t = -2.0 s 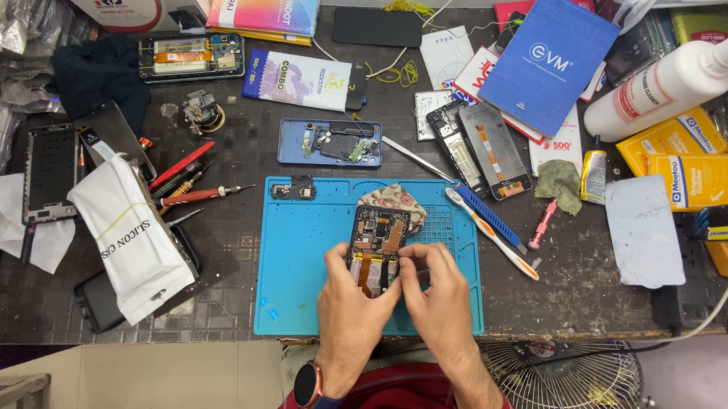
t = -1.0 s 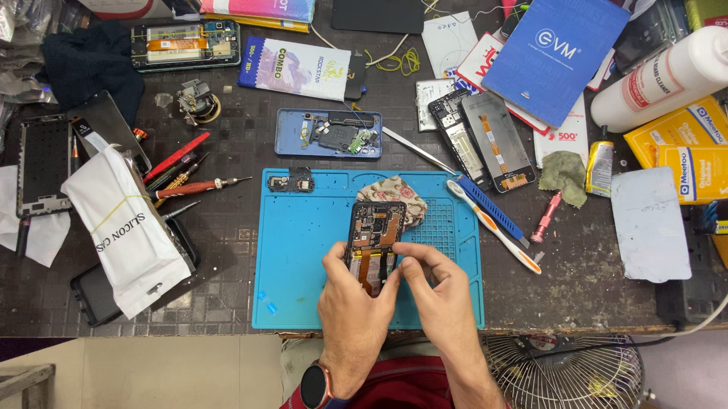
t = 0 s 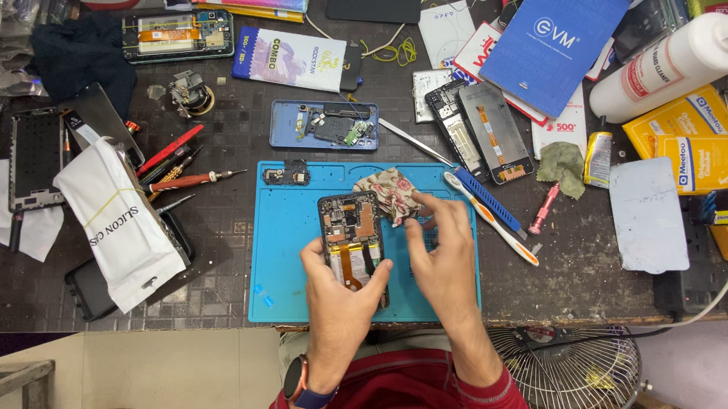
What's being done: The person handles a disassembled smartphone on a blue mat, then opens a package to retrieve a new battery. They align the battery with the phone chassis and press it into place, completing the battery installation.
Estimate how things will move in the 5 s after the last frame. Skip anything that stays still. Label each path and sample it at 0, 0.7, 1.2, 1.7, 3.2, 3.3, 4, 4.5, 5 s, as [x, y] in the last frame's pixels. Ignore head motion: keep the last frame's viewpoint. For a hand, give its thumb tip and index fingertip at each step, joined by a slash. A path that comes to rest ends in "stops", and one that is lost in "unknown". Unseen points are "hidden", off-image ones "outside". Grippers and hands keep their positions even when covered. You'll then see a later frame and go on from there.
open smartphone chassis with exposed circuits: [354, 250] [346, 231] [356, 232] [354, 234] [355, 231] [353, 233] [353, 232] [347, 232] [346, 230]
floral cloth rag: [389, 194] [429, 93] [416, 92] stops
left hand: [387, 263]/[336, 240] [352, 241]/[327, 227] [362, 245]/[338, 231] [361, 250]/[337, 235] [362, 244]/[340, 231] [359, 245]/[337, 231] [351, 237]/[335, 221] [346, 232]/[326, 216] [348, 235]/[315, 211]
right hand: [412, 224]/[418, 198] [393, 263]/[399, 247] [393, 273]/[398, 258] [387, 274]/[395, 263] [391, 274]/[393, 261] [395, 273]/[395, 259] [396, 276]/[392, 265] [398, 267]/[393, 259] [344, 76]/[349, 54]

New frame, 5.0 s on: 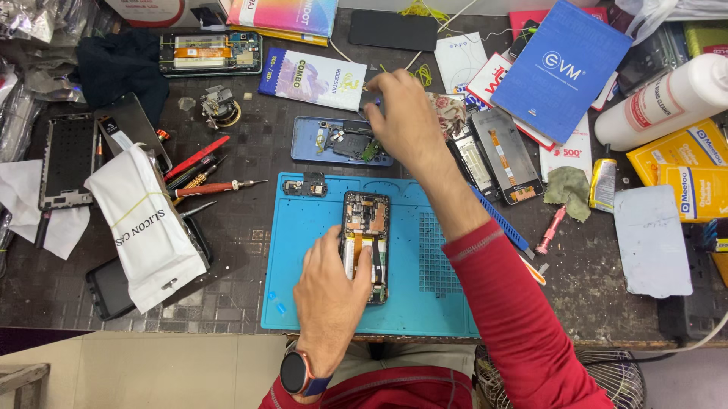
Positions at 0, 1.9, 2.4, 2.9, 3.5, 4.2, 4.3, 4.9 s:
open smartphone chassis with exposed circuits: [364, 248] [375, 245] [255, 274] [338, 281] [364, 261] [356, 276] [370, 272] [370, 272]
white and purple Rockstar Combo pouch: [313, 78] [385, 38] [401, 47] [418, 56] [416, 67] [417, 70] [416, 68] [409, 79]
black Rockstar replacement screen: [371, 89] hidden hidden [466, 39] [469, 49] [471, 54] [468, 54] [462, 62]
left hand: [366, 252]/[335, 228] [395, 261]/[346, 230] [272, 256]/[263, 235] [358, 276]/[302, 243] [381, 253]/[320, 220] [368, 262]/[331, 222] [373, 249]/[361, 206] [387, 228]/[386, 225]
right hand: [369, 106]/[374, 88] [467, 15]/[463, 18] unknown

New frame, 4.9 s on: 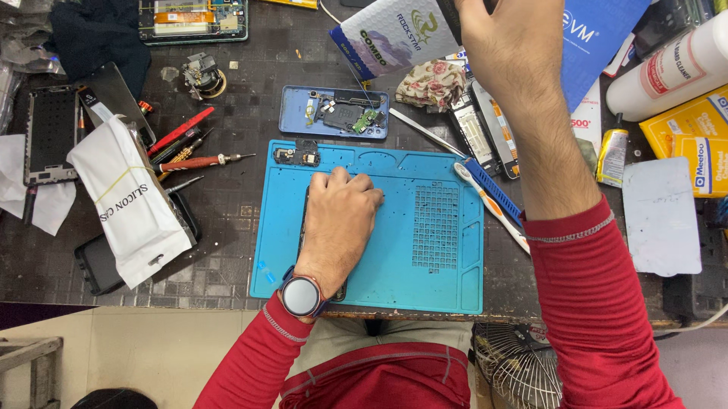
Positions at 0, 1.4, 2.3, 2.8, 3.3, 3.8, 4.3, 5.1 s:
white and purple Rockstar Combo pouch: [396, 36] [390, 10] [382, 40] [376, 61] [393, 71] [362, 66] [271, 9] [243, 41]
black Rockstar replacement screen: [455, 14] outside [476, 20] [480, 37] [514, 43] [553, 38] [571, 65] [426, 184]
left hand: [376, 203]/[376, 200] [357, 238]/[294, 201] [374, 183]/[280, 133] [363, 105]/outside [370, 118]/[358, 20] [348, 112]/[325, 16] [342, 52]/outside [406, 243]/[404, 213]
right hand: outside/[473, 2] outside unknown

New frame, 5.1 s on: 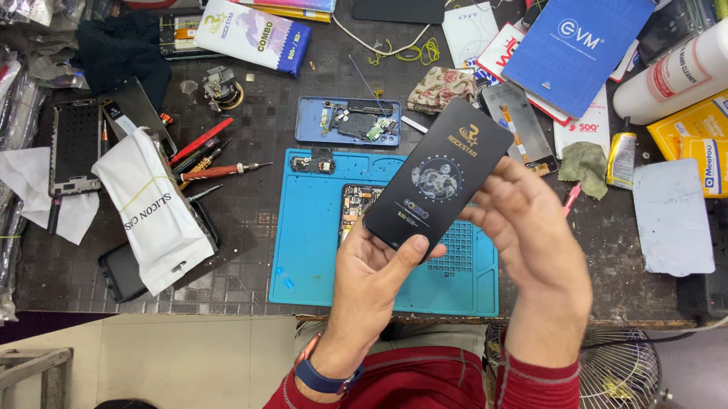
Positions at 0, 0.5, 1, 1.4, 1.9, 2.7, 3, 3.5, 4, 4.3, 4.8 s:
black Rockstar replacement screen: [438, 180] [444, 248] [418, 261] [416, 266] [421, 268] [435, 249] [432, 243] [424, 242] stops
left hand: [419, 237]/[417, 208] [389, 317]/[381, 298] [375, 309]/[377, 304] [377, 306]/[378, 321] [378, 309]/[387, 325] [368, 301]/[341, 251] [366, 300]/[350, 251] [359, 299]/[358, 255] [372, 305]/[379, 271] [370, 303]/[384, 277] [371, 314]/[390, 282]
right hand: [506, 188]/[476, 161] [444, 263]/[450, 230] [418, 278]/[427, 236] [421, 282]/[424, 238] [427, 283]/[425, 240] [440, 264]/[446, 225] [438, 258]/[451, 218] [431, 255]/[446, 213] stops

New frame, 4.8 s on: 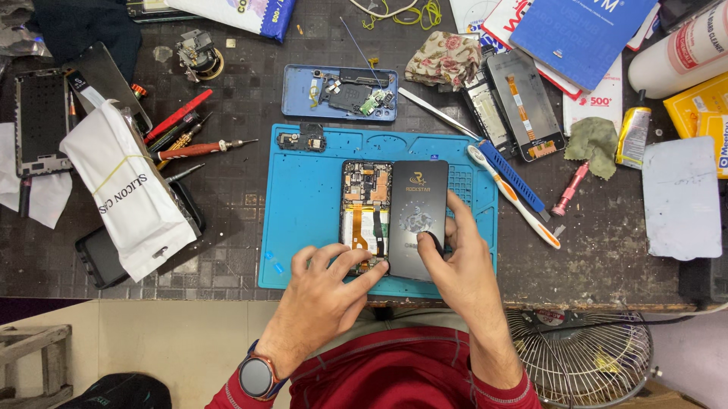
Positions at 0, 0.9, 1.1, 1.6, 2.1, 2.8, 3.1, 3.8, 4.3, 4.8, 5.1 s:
right hand: [423, 237]/[442, 190] [429, 239]/[455, 195] [432, 240]/[452, 202] [415, 262]/[433, 231] [396, 291]/[414, 252] [400, 286]/[402, 259] [401, 286]/[399, 261] [406, 284]/[396, 261] [406, 294]/[421, 193] [411, 292]/[416, 188] [410, 293]/[416, 189]

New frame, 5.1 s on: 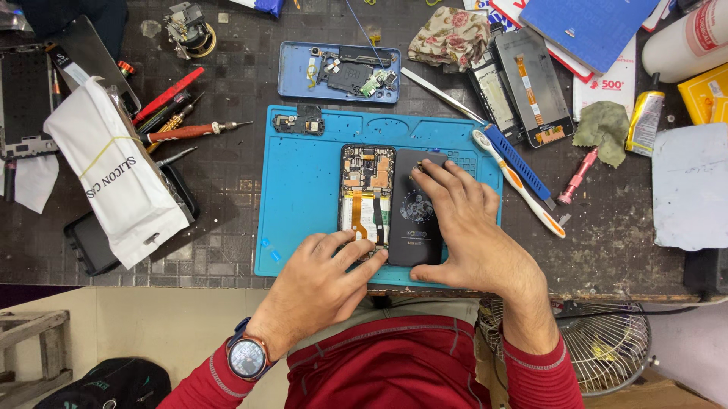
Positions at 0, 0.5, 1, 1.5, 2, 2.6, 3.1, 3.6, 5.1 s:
left hand: [364, 286]/[381, 253] [366, 284]/[382, 251] [367, 283]/[385, 249] [366, 283]/[384, 249] [390, 273]/[384, 252] [385, 274]/[385, 252] [371, 279]/[381, 252] stops
right hand: [412, 279]/[421, 173] [415, 279]/[425, 174] [410, 258]/[448, 153] [427, 189]/[454, 152] [427, 180]/[451, 153] [428, 218]/[462, 171] [425, 226]/[459, 171] [424, 225]/[457, 169] [415, 221]/[445, 170]

